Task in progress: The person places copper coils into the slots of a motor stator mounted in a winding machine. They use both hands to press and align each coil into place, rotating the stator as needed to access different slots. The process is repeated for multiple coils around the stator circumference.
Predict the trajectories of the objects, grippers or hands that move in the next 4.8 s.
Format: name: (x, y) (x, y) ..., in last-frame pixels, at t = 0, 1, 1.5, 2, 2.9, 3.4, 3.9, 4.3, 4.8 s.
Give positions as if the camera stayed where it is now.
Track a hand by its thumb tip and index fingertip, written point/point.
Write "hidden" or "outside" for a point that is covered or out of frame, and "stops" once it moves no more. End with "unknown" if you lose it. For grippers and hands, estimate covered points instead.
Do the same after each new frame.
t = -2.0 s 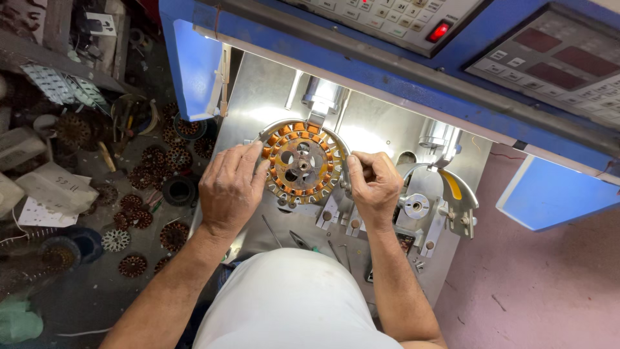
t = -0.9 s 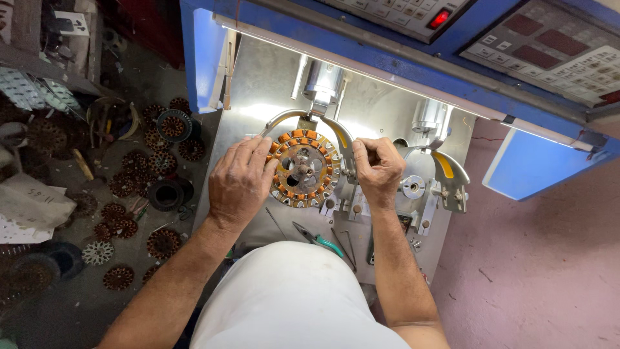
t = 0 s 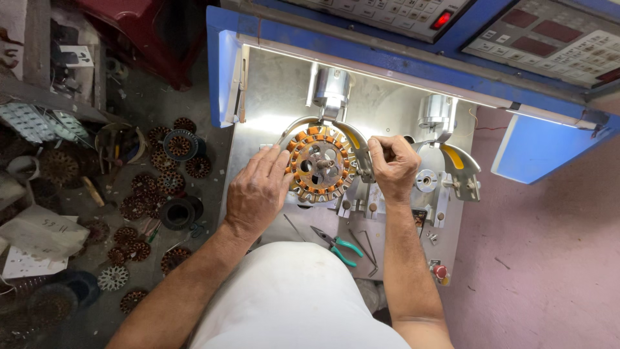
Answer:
left hand: (290, 178)/(285, 152) (294, 200)/(285, 164) (287, 182)/(282, 155) (299, 181)/(290, 163) outside/(302, 326) outside/(311, 300) (289, 171)/(279, 153) (275, 163)/(269, 148) (275, 160)/(271, 147)

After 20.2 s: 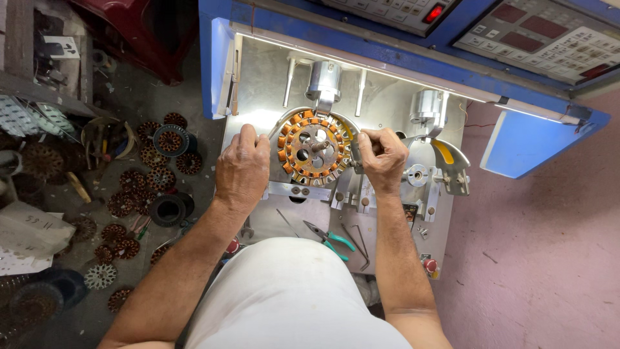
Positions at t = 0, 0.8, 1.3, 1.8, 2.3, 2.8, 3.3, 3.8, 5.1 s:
left hand: (261, 148)/(260, 141) (261, 147)/(260, 140) (268, 146)/(271, 127) (268, 142)/(269, 135) (269, 141)/(269, 132) (269, 140)/(269, 132) (271, 153)/(277, 135) (301, 161)/(297, 131) (300, 159)/(299, 136)
right hand: (362, 135)/(362, 135) (364, 135)/(364, 135) (363, 134)/(363, 134) (362, 135)/(362, 135) (362, 135)/(362, 136) (362, 135)/(362, 134) (353, 142)/(357, 134) stops

